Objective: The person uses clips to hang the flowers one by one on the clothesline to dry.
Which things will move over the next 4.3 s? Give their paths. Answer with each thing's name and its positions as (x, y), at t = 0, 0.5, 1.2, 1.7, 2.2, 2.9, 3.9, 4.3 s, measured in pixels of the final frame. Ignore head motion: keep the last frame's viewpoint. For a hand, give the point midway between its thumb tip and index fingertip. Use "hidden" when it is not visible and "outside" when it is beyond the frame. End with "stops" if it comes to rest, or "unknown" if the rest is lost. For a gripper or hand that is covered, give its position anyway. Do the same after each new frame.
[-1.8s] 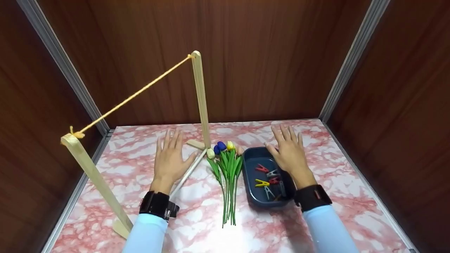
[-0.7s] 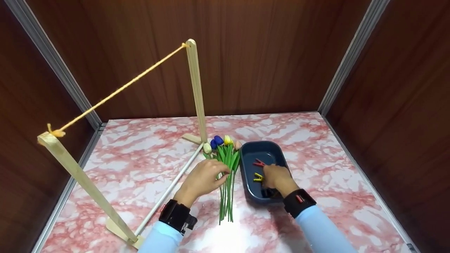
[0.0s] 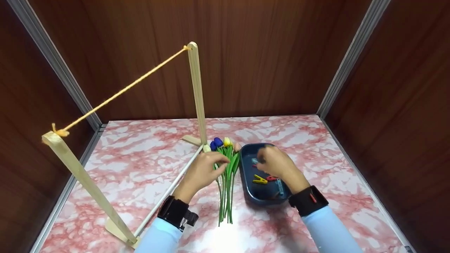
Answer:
light blue clothespin: (255, 162) (235, 155) (228, 138) (229, 135) (225, 133) (217, 131) (209, 115) (206, 55)
left hand: (232, 161) (236, 150) (232, 140) (227, 133) (228, 129) (221, 123) (213, 106) (209, 44)
right hand: (261, 161) (238, 151) (232, 138) (232, 136) (228, 136) (227, 145) (228, 164) (215, 106)

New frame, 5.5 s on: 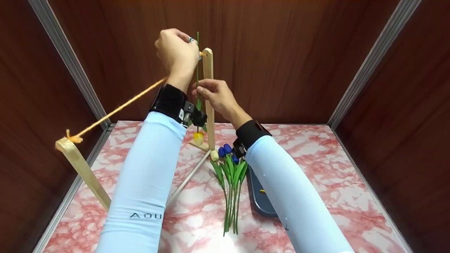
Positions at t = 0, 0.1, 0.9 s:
light blue clothespin: (194, 45) (195, 46) (196, 59)
left hand: (195, 41) (195, 41) (194, 50)

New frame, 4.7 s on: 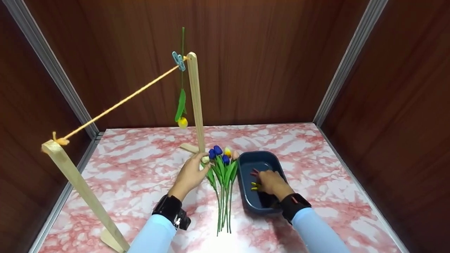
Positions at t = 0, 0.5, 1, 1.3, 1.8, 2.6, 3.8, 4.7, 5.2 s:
yellow clothespin: (255, 187) (253, 169) (243, 151) (229, 149) (226, 149) (224, 146) (210, 146) (206, 144) (198, 132)
blue tulip: hidden hidden hidden hidden hidden hidden hidden (223, 179) (225, 148)
left hand: (214, 156) (218, 155) (229, 148) (234, 146) (229, 144) (227, 141) (212, 137) (207, 135) (199, 123)
right hand: (262, 186) (258, 170) (245, 152) (234, 151) (231, 151) (228, 148) (231, 180) (227, 176) (227, 148)

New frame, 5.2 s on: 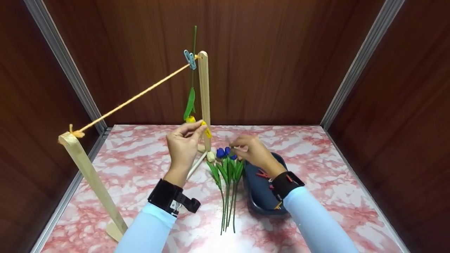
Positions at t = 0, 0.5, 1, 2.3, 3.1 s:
yellow clothespin: (207, 130) (201, 78) (180, 45) (182, 68) (183, 72)
blue tulip: (232, 148) (222, 118) (194, 92) (187, 87) (186, 85)
left hand: (208, 121) (201, 67) (179, 31) (180, 60) (181, 66)
right hand: (234, 147) (224, 117) (198, 90) (190, 86) (189, 85)

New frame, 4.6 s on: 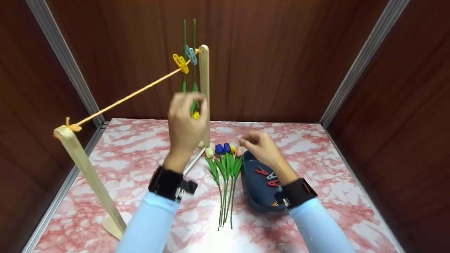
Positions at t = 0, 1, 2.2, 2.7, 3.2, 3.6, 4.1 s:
red clothespin: (261, 171) (258, 171) (257, 149) (237, 149) (230, 149) stops
left hand: (208, 97) (221, 157) (228, 154) (241, 147) (235, 146) (235, 144) (234, 142)
right hand: (243, 139) (262, 167) (259, 148) (243, 150) (237, 152) (236, 150) (234, 149)

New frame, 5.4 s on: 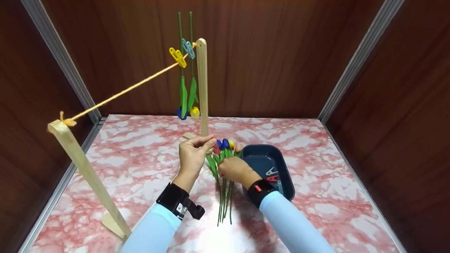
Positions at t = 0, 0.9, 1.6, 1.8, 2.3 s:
red clothespin: (215, 147) (212, 145) (206, 104) (197, 85) (171, 42)
white tulip: (217, 181) (213, 180) (218, 135) (221, 122) (196, 86)
left hand: (218, 136) (214, 133) (207, 91) (198, 70) (171, 22)
right hand: (227, 173) (217, 175) (220, 137) (223, 123) (197, 85)

